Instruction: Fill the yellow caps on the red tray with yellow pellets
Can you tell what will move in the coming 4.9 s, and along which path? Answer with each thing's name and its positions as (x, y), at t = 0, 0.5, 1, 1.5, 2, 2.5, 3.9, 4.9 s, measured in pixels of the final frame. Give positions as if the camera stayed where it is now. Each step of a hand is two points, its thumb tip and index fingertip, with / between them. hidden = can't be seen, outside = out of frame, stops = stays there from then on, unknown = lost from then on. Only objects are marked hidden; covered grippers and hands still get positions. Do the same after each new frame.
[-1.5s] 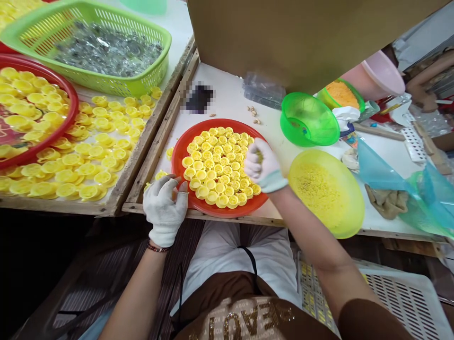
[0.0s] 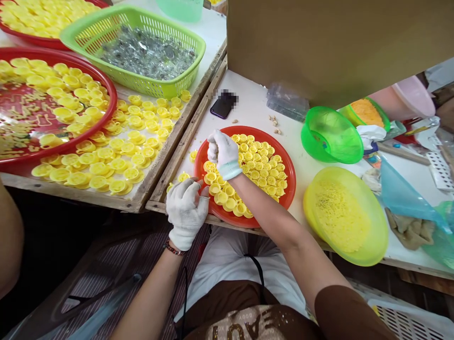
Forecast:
handful of yellow pellets: hidden hidden hidden (339, 192) (249, 181) (237, 177) hidden hidden
right hand: (215, 120)/(211, 140) (241, 144)/(239, 154) (313, 209)/(316, 213) (334, 175)/(336, 187) (252, 154)/(246, 171) (240, 150)/(235, 166) (231, 172)/(227, 175) (340, 184)/(342, 196)

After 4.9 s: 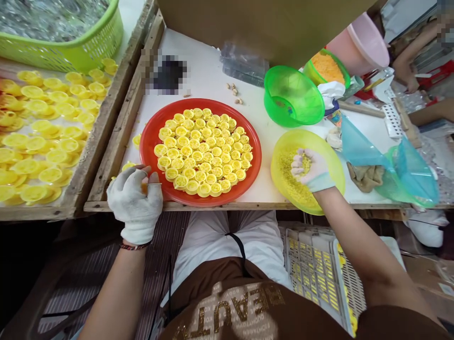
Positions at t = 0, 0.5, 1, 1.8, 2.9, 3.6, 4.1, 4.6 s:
handful of yellow pellets: (305, 164) (211, 178) (192, 177) hidden hidden hidden hidden hidden
right hand: (300, 148)/(302, 159) (207, 146)/(207, 165) (185, 143)/(189, 163) (221, 144)/(227, 166) (283, 113)/(272, 128) (274, 114)/(264, 130) (268, 103)/(257, 125) (273, 115)/(266, 138)

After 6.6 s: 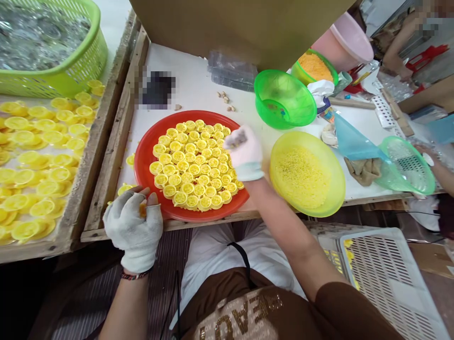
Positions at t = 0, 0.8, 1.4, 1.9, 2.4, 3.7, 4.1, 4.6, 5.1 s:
handful of yellow pellets: hidden (304, 169) (261, 117) hidden hidden hidden hidden hidden hidden
right hand: (244, 124)/(243, 138) (293, 155)/(298, 163) (260, 90)/(259, 110) unknown

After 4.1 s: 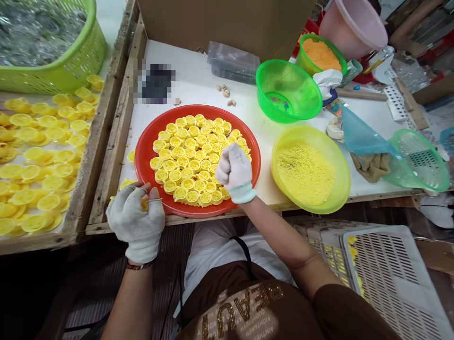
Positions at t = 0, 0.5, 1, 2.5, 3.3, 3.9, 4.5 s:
right hand: (235, 136)/(226, 157) (252, 121)/(243, 147) (271, 127)/(257, 152) (248, 143)/(246, 173) (203, 132)/(209, 167) (183, 106)/(183, 144) (162, 83)/(172, 124)

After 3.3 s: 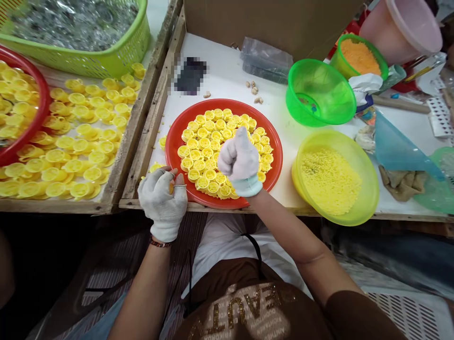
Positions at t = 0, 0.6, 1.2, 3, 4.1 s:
right hand: (241, 124)/(238, 160) (226, 96)/(218, 133) (208, 73)/(208, 114) unknown

